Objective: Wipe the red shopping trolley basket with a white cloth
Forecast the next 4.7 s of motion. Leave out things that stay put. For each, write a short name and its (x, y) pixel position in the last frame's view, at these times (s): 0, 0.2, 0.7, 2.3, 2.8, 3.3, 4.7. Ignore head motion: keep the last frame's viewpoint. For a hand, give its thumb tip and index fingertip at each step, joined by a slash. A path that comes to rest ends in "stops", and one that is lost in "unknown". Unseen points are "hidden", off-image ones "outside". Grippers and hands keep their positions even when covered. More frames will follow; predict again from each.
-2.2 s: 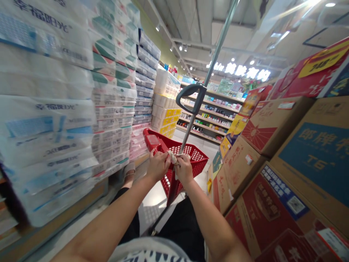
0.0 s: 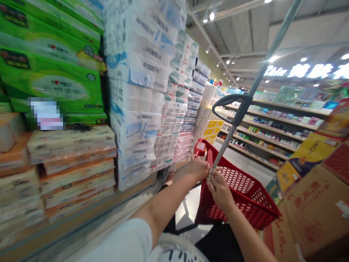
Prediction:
white cloth: (211, 175) (214, 173) (216, 165) (209, 158) (209, 165) (205, 164) (206, 172)
left hand: (210, 165)/(207, 168) (210, 165)/(208, 169) (210, 162)/(209, 164) (207, 162)/(209, 163) (205, 162)/(209, 158) (205, 163)/(208, 157) (205, 168)/(209, 167)
right hand: (209, 183)/(208, 173) (213, 178)/(208, 172) (219, 167)/(216, 159) (213, 164)/(209, 158) (209, 174)/(207, 163) (204, 172)/(202, 164) (219, 152)/(217, 151)

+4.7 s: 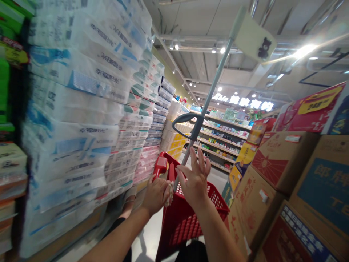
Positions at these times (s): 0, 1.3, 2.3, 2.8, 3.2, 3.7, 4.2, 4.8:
red shopping trolley: (184, 207) (182, 205) (182, 196) (180, 196) (184, 192) (185, 197) stops
white cloth: (170, 192) (161, 182) (179, 160) (178, 155) (181, 157) (184, 160) (183, 157) (187, 143)
left hand: (169, 188)/(172, 186) (162, 182)/(166, 175) (174, 181)/(170, 188) (172, 178)/(168, 184) (173, 179)/(168, 183) stops
right hand: (180, 170)/(178, 169) (166, 196)/(160, 178) (184, 165)/(178, 158) (183, 158)/(177, 151) (184, 162)/(181, 157) (184, 164)/(182, 159) (186, 160)/(183, 156) (189, 150)/(186, 145)

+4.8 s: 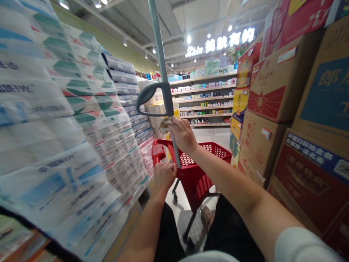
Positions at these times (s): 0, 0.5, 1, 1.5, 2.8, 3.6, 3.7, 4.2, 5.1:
red shopping trolley: (192, 175) (190, 178) (189, 175) (190, 173) (190, 170) (190, 170) (191, 168) (190, 167) (188, 166)
white cloth: (166, 125) (168, 146) (169, 156) (172, 164) (177, 165) (176, 167) (176, 167) (174, 164) (175, 170)
left hand: (174, 165)/(172, 171) (174, 166)/(172, 172) (172, 165)/(170, 172) (173, 167)/(171, 169) (173, 163)/(170, 161) (174, 170)/(172, 164) stops
right hand: (171, 131)/(165, 128) (172, 148)/(166, 145) (173, 161)/(168, 158) (177, 167)/(170, 165) (181, 173)/(179, 161) (179, 173)/(176, 160) (179, 174)/(176, 162) (176, 172)/(172, 169) (175, 174)/(173, 172)

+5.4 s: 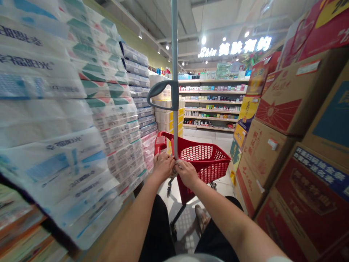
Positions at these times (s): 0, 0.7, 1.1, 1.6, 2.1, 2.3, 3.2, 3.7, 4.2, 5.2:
red shopping trolley: (190, 164) (190, 165) (191, 165) (190, 162) (195, 159) (196, 160) (205, 165) (205, 165) (200, 162) (197, 161)
white cloth: (176, 167) (177, 181) (176, 181) (175, 181) (177, 178) (178, 178) (187, 185) (188, 171) (185, 164) (184, 163)
left hand: (173, 161)/(175, 158) (172, 162)/(175, 158) (172, 161)/(175, 158) (172, 158)/(175, 156) (175, 157)/(178, 154) (179, 157)/(181, 154) (188, 162)/(189, 158) (186, 160)/(188, 156) (182, 157)/(184, 154) (181, 156)/(182, 155)
right hand: (177, 171)/(174, 169) (180, 182)/(178, 180) (179, 181)/(177, 179) (180, 182)/(177, 179) (184, 183)/(177, 178) (183, 180)/(177, 175) (194, 185)/(188, 182) (195, 169)/(189, 165) (189, 163)/(184, 159) (188, 162)/(182, 158)

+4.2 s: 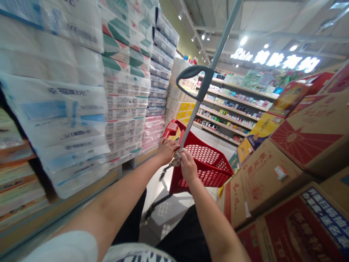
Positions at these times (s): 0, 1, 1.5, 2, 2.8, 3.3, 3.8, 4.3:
red shopping trolley: (194, 162) (191, 160) (191, 159) (188, 150) (189, 148) (189, 148) (189, 149) (189, 152)
white cloth: (178, 157) (177, 157) (173, 160) (168, 155) (166, 168) (167, 161) (172, 153) (176, 152)
left hand: (178, 150)/(180, 148) (176, 148)/(178, 147) (175, 146)/(177, 146) (173, 138)/(175, 138) (175, 137)/(176, 138) (175, 138)/(176, 139) (175, 139)/(176, 139) (176, 141)/(177, 141)
right hand: (182, 159)/(179, 153) (182, 157)/(178, 150) (176, 161)/(173, 157) (169, 159)/(167, 155) (169, 169)/(166, 166) (172, 163)/(169, 160) (176, 153)/(173, 150) (180, 149)/(176, 145)

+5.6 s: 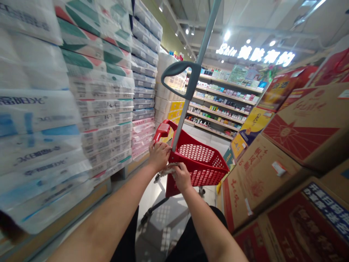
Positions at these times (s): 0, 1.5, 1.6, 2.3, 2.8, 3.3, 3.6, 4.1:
white cloth: (168, 170) (167, 169) (168, 168) (172, 170) (173, 167) (172, 170) (173, 166) (175, 163)
right hand: (175, 171)/(171, 169) (174, 171)/(170, 168) (174, 171)/(170, 169) (177, 169)/(173, 166) (179, 167)/(174, 164) (178, 168)/(174, 166) (178, 166)/(174, 163) (179, 163)/(175, 157)

